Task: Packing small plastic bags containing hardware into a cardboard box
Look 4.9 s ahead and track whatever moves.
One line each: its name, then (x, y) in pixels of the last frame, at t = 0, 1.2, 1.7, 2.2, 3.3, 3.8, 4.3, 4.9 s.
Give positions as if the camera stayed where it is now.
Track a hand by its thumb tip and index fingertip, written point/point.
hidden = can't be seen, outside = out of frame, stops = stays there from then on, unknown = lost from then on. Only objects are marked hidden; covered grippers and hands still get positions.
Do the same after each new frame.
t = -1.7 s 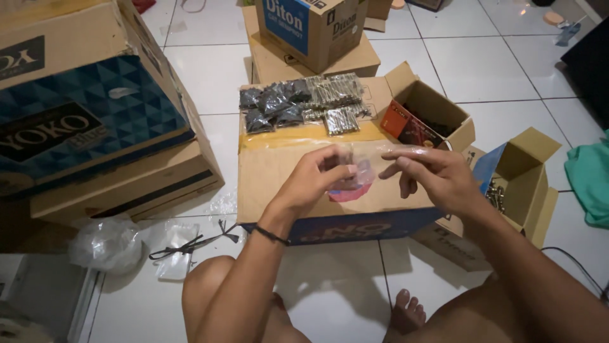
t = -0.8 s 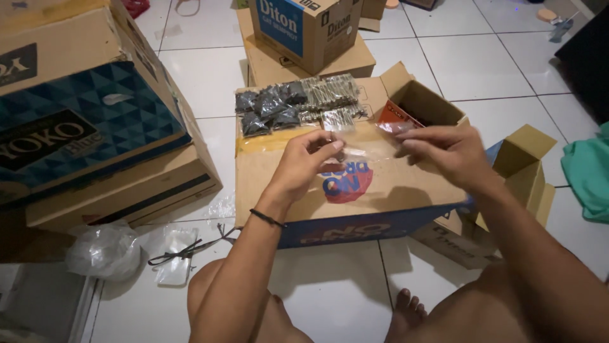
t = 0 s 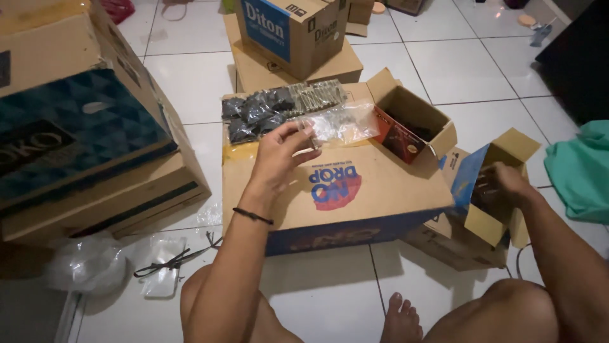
clear plastic bag: (341, 126) (347, 129) (348, 128) (361, 136) (353, 131) (348, 138) (351, 145) (352, 137)
metal bolt: hidden hidden hidden (453, 125) (390, 128) (359, 141) (345, 151) hidden
left hand: (312, 129)/(313, 129) (315, 131)/(319, 128) (316, 132)/(321, 128) (329, 142)/(333, 131) (330, 137)/(328, 124) (337, 142)/(334, 131) (346, 146)/(341, 134) (346, 143)/(333, 127)
right hand: (490, 168)/(474, 178) (512, 168)/(516, 171) (516, 171)/(520, 156) (460, 127)/(454, 111) (397, 121)/(394, 114) (386, 151)/(370, 125) (373, 155)/(363, 130) (370, 158)/(357, 141)

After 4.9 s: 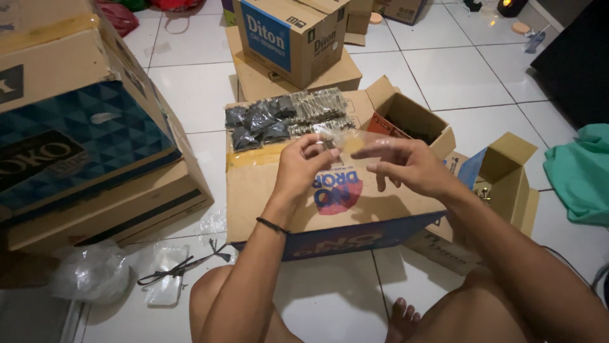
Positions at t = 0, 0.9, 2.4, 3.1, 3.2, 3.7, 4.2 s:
clear plastic bag: (346, 147) (348, 161) (354, 151) (348, 146) (350, 145) (346, 147) (345, 150)
left hand: (341, 152)/(329, 137) (338, 162)/(332, 152) (335, 159)/(328, 155) (325, 158)/(325, 156) (326, 159)/(326, 156) (314, 150)/(316, 152) (315, 152)/(322, 154)
right hand: (365, 166)/(352, 151) (368, 169)/(357, 172) (382, 153)/(371, 155) (482, 201)/(490, 202) (462, 204)/(461, 186) (459, 199)/(464, 195) (485, 181)/(495, 186)

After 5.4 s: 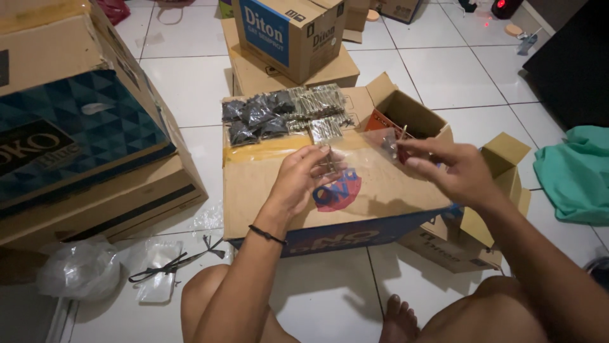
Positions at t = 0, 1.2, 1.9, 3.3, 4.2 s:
clear plastic bag: (360, 152) (368, 171) (371, 172) (367, 170) (368, 167)
metal bolt: (399, 143) (364, 172) hidden hidden hidden
left hand: (327, 148)/(329, 150) (359, 179)/(350, 164) (367, 182)/(359, 168) (358, 169)/(355, 159) (348, 169)/(347, 158)
right hand: (409, 162)/(404, 143) (389, 189)/(369, 166) (401, 175)/(385, 171) (397, 174)/(390, 177) (473, 192)/(466, 179)

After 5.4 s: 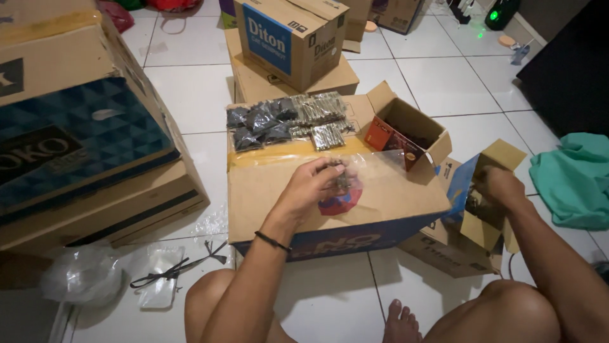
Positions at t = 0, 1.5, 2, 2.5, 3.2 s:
left hand: (342, 168)/(349, 164) (345, 157)/(346, 155) (354, 174)/(350, 161) (358, 178)/(354, 166) (362, 174)/(355, 161)
right hand: (473, 187)/(479, 177) (402, 156)/(388, 146) (385, 192)/(367, 161) (383, 178)/(369, 160) (392, 185)/(378, 184)

